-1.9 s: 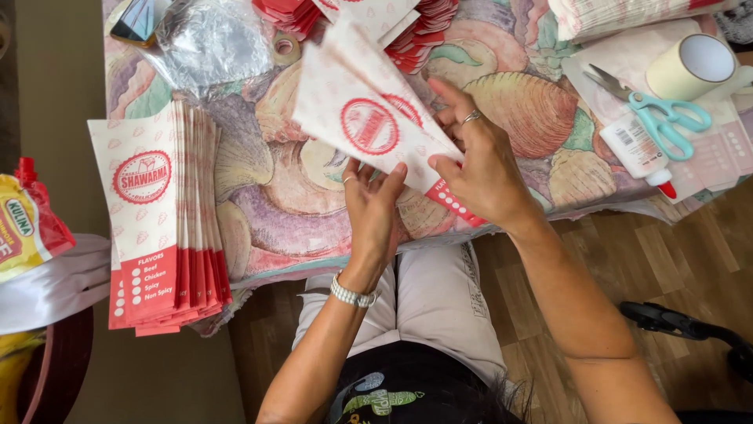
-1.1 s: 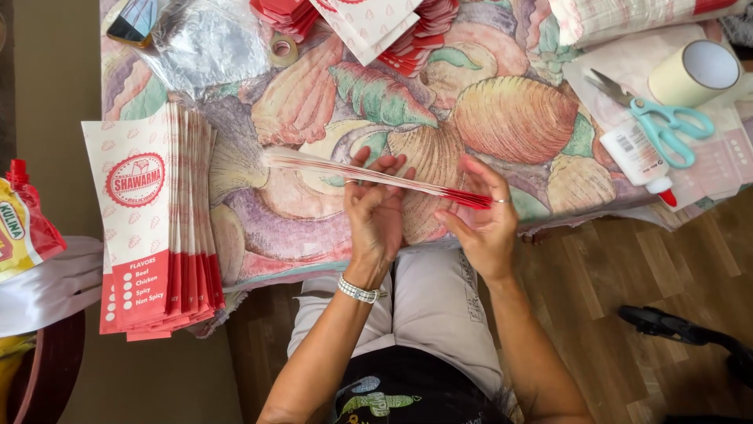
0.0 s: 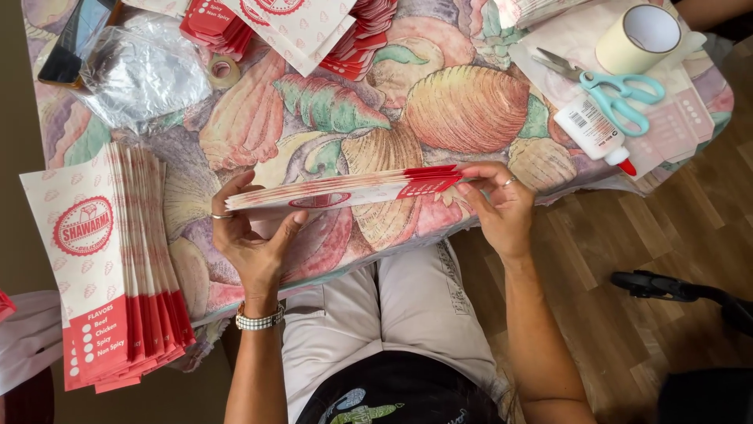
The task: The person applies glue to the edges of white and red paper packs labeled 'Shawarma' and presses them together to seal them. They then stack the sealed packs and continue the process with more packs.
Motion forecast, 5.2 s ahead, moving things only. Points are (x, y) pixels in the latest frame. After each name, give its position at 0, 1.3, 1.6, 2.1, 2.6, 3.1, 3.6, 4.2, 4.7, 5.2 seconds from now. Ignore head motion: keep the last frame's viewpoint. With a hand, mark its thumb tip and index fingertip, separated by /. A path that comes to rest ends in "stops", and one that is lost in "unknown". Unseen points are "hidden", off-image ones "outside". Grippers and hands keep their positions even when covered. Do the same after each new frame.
small bunch of white and red Shawarma packs: (347, 191) (358, 201) (356, 202) (354, 203) stops
right hand: (462, 184)/(466, 173) (469, 194)/(477, 181) (463, 184)/(467, 175) (456, 196)/(463, 189) (468, 180)/(470, 178) (461, 189)/(475, 165) (475, 185)/(478, 178) (459, 188)/(463, 180) (453, 178)/(451, 155) (444, 188)/(448, 164)

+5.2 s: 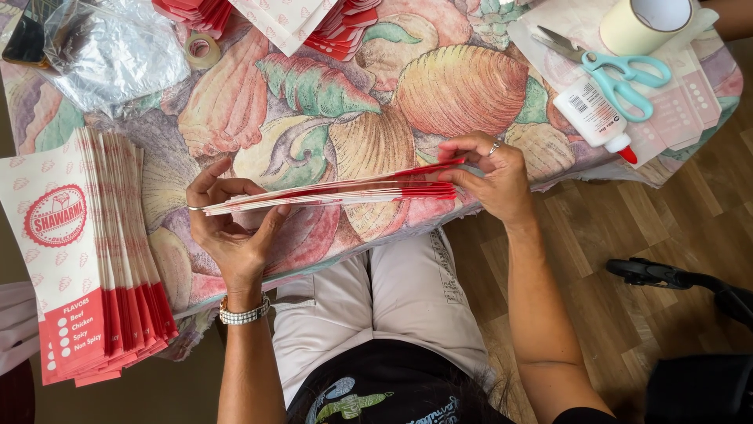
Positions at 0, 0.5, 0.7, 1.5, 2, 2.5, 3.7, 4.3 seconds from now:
small bunch of white and red Shawarma packs: (335, 193) (334, 192) (333, 192) (332, 192) (327, 239) (252, 293) (210, 327) (407, 187)
left hand: (290, 199)/(219, 163) (289, 198)/(221, 162) (285, 195)/(222, 162) (285, 196)/(227, 166) (227, 241)/(112, 202) (404, 270)/(394, 272) (180, 276)/(173, 279) (319, 275)/(289, 194)
right hand: (434, 174)/(439, 148) (446, 160)/(439, 154) (458, 167)/(441, 158) (438, 185)/(441, 171) (453, 225)/(490, 180) (399, 276)/(421, 237) (437, 202)/(445, 198) (483, 126)/(523, 90)

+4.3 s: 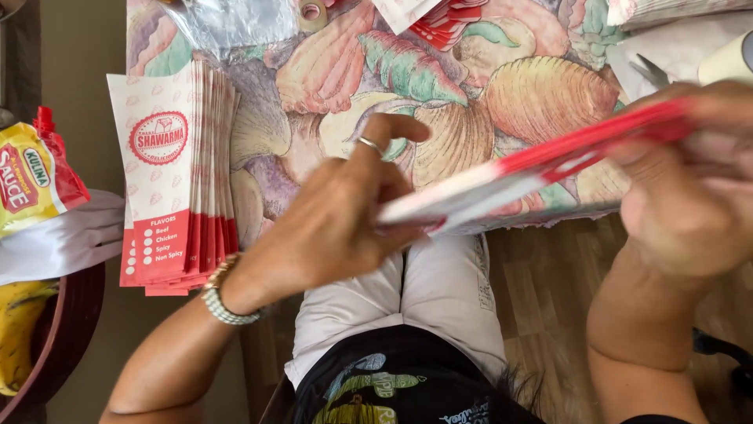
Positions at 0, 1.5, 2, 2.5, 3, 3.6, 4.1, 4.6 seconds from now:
small bunch of white and red Shawarma packs: (529, 171) (385, 170) (375, 172) (388, 132) (357, 155) (312, 171) hidden hidden
thick stack of white and red Shawarma packs: (177, 177) (177, 177) (177, 177) (178, 170) (183, 165) (183, 161) (322, 159) (374, 111)
left hand: (421, 237)/(417, 155) (326, 185)/(302, 140) (325, 190)/(295, 146) (243, 203)/(115, 142) (226, 208)/(120, 141) (231, 215)/(112, 137) (353, 170)/(262, 134) (341, 155)/(202, 90)
right hand: (613, 129)/(671, 101) (458, 177)/(470, 145) (439, 180)/(418, 166) (452, 139)/(427, 125) (395, 190)/(383, 153) (333, 217)/(330, 176) (326, 205)/(337, 163) (483, 138)/(427, 92)

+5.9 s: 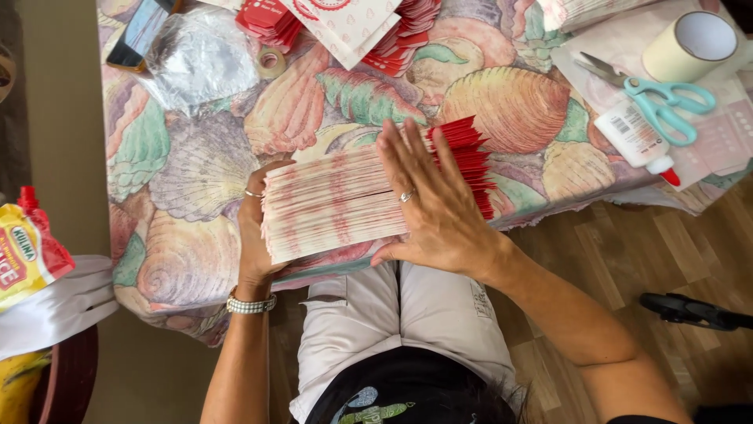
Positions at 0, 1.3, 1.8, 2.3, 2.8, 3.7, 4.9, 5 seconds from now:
thick stack of white and red Shawarma packs: (371, 194) (403, 99) (411, 86) (409, 87) (414, 115) (414, 73) (396, 85) (395, 91)
left hand: (309, 210)/(286, 164) (410, 159)/(373, 92) (432, 180)/(405, 91) (421, 187)/(334, 81) (421, 196)/(325, 58) (419, 190)/(339, 71) (416, 190)/(341, 97) (407, 188)/(316, 89)
right hand: (369, 277)/(385, 143) (382, 210)/(427, 100) (405, 220)/(416, 127) (462, 101)/(463, 83) (454, 73)/(467, 20) (409, 185)/(423, 99) (405, 231)/(403, 137) (422, 229)/(403, 128)

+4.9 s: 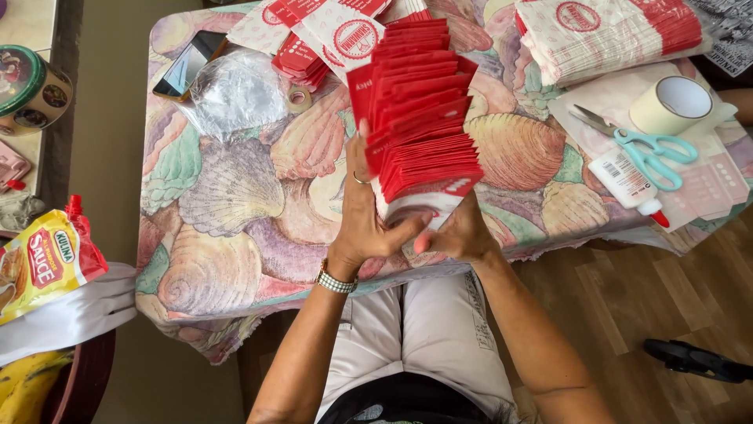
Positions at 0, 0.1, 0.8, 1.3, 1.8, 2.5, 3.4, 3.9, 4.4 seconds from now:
left hand: (430, 214)/(371, 131) (422, 211)/(353, 123) (422, 211)/(366, 128) (425, 209)/(377, 128) (423, 213)/(371, 128) (423, 212)/(371, 127) (424, 207)/(383, 127) (421, 205)/(375, 120) (418, 214)/(343, 116)
right hand: (419, 249)/(420, 167) (436, 246)/(422, 159) (544, 74)/(562, 71) (456, 92)/(468, 78) (505, 90)/(518, 70) (525, 104)/(523, 79) (477, 99)/(514, 71) (503, 108)/(500, 73) (449, 231)/(495, 110)

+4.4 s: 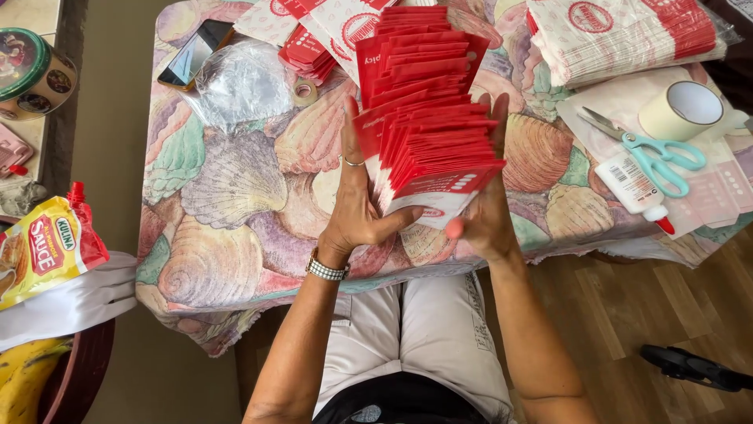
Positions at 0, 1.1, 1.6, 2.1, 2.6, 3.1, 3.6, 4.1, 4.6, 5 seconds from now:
thick stack of white and red Shawarma packs: (426, 118) (415, 138) (395, 142) (392, 153) (397, 144) (392, 139) (392, 124) (394, 139) (397, 140) (400, 145)
left hand: (423, 211)/(351, 109) (428, 245)/(355, 147) (414, 257)/(348, 140) (384, 219)/(301, 119) (410, 236)/(309, 125) (403, 231)/(329, 117) (395, 214)/(335, 110) (415, 228)/(326, 119) (412, 226)/(335, 119) (411, 223)/(335, 121)
right hand: (455, 229)/(505, 107) (428, 245)/(414, 222) (423, 242)/(457, 141) (395, 208)/(433, 146) (400, 253)/(396, 212) (415, 252)/(451, 107) (400, 215)/(440, 119) (464, 232)/(455, 107) (500, 106)/(485, 108) (496, 97)/(508, 101)

